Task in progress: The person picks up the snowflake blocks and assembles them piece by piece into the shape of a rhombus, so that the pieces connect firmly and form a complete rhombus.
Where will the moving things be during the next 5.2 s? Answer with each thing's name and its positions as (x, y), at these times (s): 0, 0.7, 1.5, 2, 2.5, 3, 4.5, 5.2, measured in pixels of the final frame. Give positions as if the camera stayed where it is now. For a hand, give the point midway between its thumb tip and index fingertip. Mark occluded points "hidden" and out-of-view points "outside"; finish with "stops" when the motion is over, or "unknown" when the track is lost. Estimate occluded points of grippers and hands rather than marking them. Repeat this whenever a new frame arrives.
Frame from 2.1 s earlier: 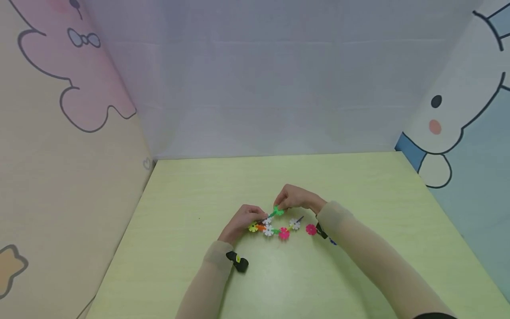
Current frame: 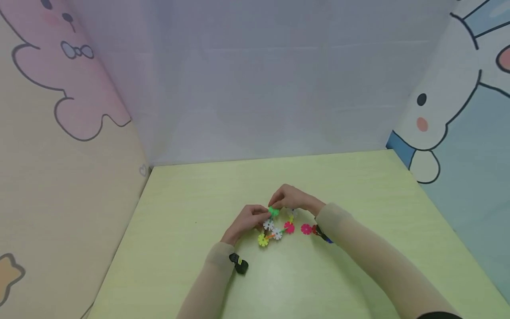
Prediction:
pink snowflake block: (306, 229) (306, 229) (306, 229) (304, 228) (304, 224) (301, 211) (276, 207) (277, 208)
right hand: (270, 207) (279, 203) (299, 228) (300, 230) (301, 226) (299, 209) (276, 207) (277, 208)

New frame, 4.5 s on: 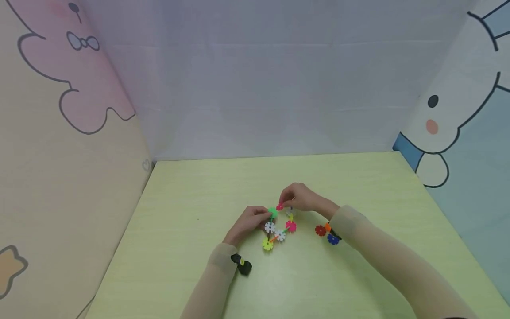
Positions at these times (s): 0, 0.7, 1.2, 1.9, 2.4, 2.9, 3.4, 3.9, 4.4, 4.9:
right hand: (280, 206) (281, 207) (279, 208) (278, 209) (276, 208) (276, 209) (273, 208) (295, 206) (317, 225) (319, 230)

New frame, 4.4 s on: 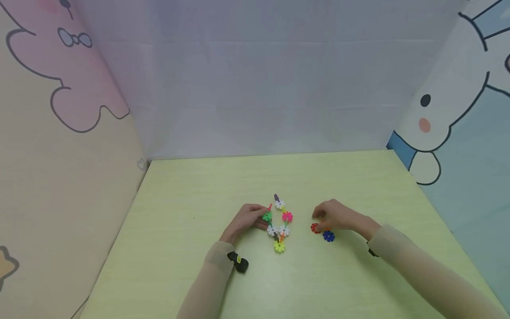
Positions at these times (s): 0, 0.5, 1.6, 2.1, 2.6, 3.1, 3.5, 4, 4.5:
red snowflake block: (315, 228) (315, 227) (278, 200) (275, 201) (275, 203) stops
right hand: (312, 223) (314, 228) (277, 196) (273, 198) stops

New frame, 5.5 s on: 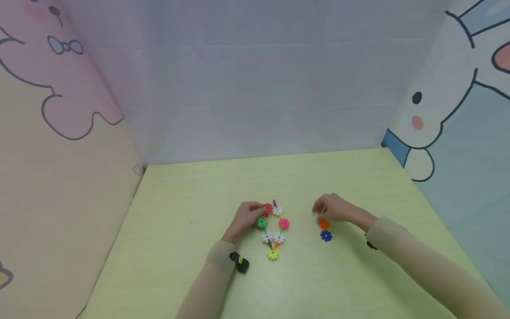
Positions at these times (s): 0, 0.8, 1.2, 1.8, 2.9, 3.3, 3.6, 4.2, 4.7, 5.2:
orange snowflake block: (324, 224) (323, 224) (323, 222) (296, 197) (266, 196) (268, 201) (267, 204) (266, 205) (264, 206) (262, 207)
right hand: (314, 216) (322, 224) (323, 223) (296, 197) (265, 195) (266, 201) (265, 203) (265, 203) stops

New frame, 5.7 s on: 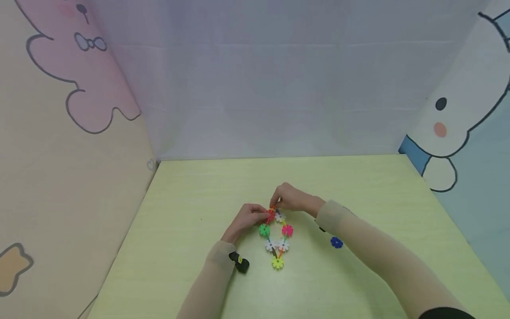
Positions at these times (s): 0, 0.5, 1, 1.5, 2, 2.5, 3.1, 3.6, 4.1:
blue snowflake block: (336, 242) (336, 242) (336, 242) (336, 242) (327, 233) (300, 206) (282, 201) (275, 202) (276, 202)
right hand: (270, 207) (285, 206) (323, 235) (336, 243) (326, 230) (299, 204) (281, 197) (274, 198) (275, 198)

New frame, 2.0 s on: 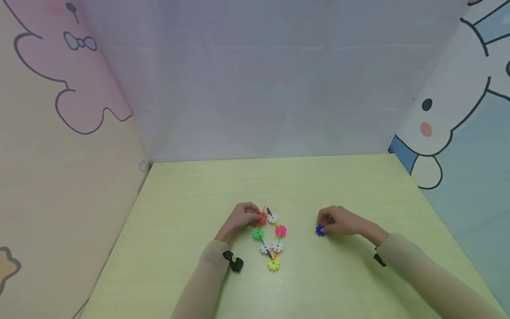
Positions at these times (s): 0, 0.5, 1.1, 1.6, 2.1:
blue snowflake block: (320, 230) (294, 205) (275, 200) (268, 202) (270, 201)
right hand: (319, 228) (293, 203) (274, 196) (268, 198) (269, 197)

